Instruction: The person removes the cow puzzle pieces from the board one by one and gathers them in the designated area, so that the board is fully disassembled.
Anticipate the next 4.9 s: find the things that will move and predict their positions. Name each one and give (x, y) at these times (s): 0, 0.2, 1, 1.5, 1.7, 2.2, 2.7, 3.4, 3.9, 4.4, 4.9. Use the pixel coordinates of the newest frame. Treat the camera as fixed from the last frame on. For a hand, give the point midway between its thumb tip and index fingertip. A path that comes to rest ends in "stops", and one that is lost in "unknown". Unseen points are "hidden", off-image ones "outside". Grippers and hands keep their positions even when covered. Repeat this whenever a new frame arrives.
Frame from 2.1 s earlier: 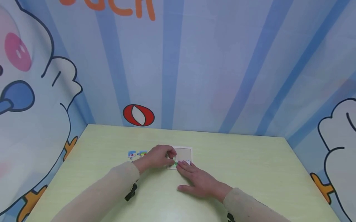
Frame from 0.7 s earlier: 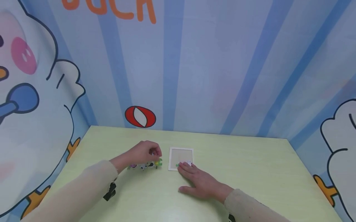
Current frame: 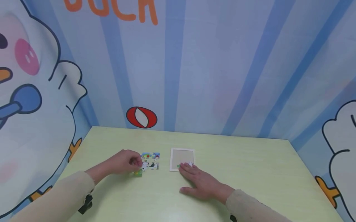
green and yellow puzzle piece: (138, 173) (134, 175) (131, 177) (131, 177) (131, 177) (132, 176) (131, 176) (132, 176) (132, 176) hidden hidden
left hand: (143, 164) (141, 166) (137, 168) (134, 172) (134, 172) (134, 173) (134, 172) (150, 160) (168, 159) (175, 160) (176, 158)

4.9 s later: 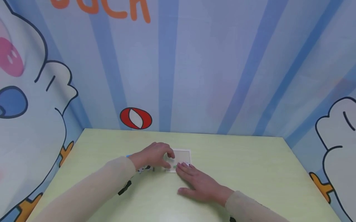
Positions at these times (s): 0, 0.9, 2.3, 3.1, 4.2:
green puzzle piece with white cow legs: (175, 167) (181, 168) (181, 167) (181, 167) (170, 161)
right hand: (178, 173) (186, 175) unknown

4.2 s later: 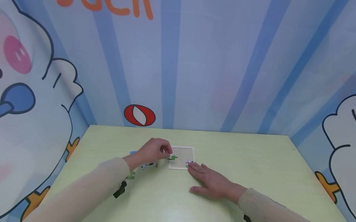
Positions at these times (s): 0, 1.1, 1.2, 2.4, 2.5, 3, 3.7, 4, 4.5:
green puzzle piece with white cow legs: (172, 158) (146, 169) (144, 171) (143, 174) stops
left hand: (171, 152) (146, 162) (145, 163) (145, 169) (145, 170) (145, 171) (145, 169) (155, 163) (174, 160)

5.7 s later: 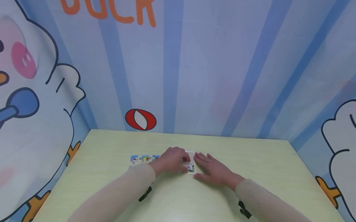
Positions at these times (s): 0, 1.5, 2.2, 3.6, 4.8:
white, black and green corner puzzle piece: (190, 168) (190, 167) (190, 167) (154, 177) (153, 178)
left hand: (187, 162) (189, 162) (189, 160) (156, 168) (155, 172)

